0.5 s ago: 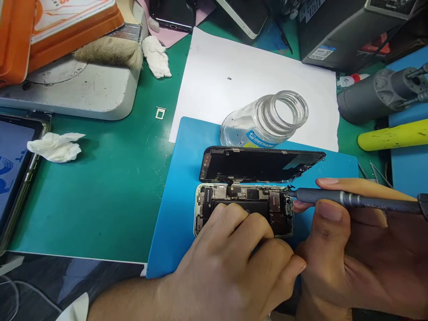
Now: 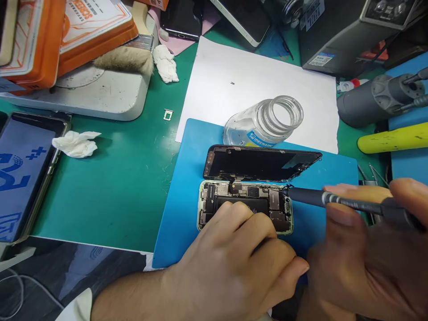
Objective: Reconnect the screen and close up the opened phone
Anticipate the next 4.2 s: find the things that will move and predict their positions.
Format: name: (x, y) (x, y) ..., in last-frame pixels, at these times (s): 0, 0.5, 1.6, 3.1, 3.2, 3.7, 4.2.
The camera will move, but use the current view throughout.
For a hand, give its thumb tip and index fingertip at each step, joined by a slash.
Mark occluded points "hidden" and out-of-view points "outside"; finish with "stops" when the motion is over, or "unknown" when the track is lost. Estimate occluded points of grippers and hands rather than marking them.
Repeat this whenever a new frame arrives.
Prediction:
opened smartphone with black screen: (246, 198) (254, 210) (274, 232) (264, 222) (268, 221) (299, 266) outside
dark gray precision screwdriver: hidden (344, 196) (406, 242) (421, 269) stops

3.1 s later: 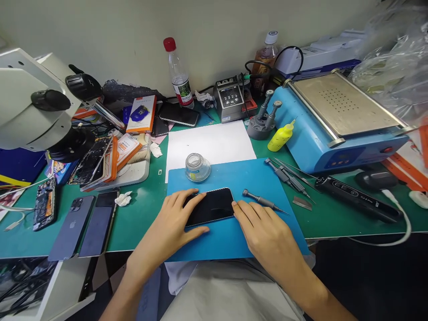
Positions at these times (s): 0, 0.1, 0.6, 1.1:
opened smartphone with black screen: (209, 207) (211, 206) (215, 217) (218, 229)
left hand: (204, 223)/(206, 194) (209, 219)/(211, 192) (210, 224)/(210, 220) (215, 239)/(211, 228)
right hand: (249, 213)/(234, 202) (246, 213)/(235, 202) (236, 211)/(226, 204) (246, 222)/(232, 225)

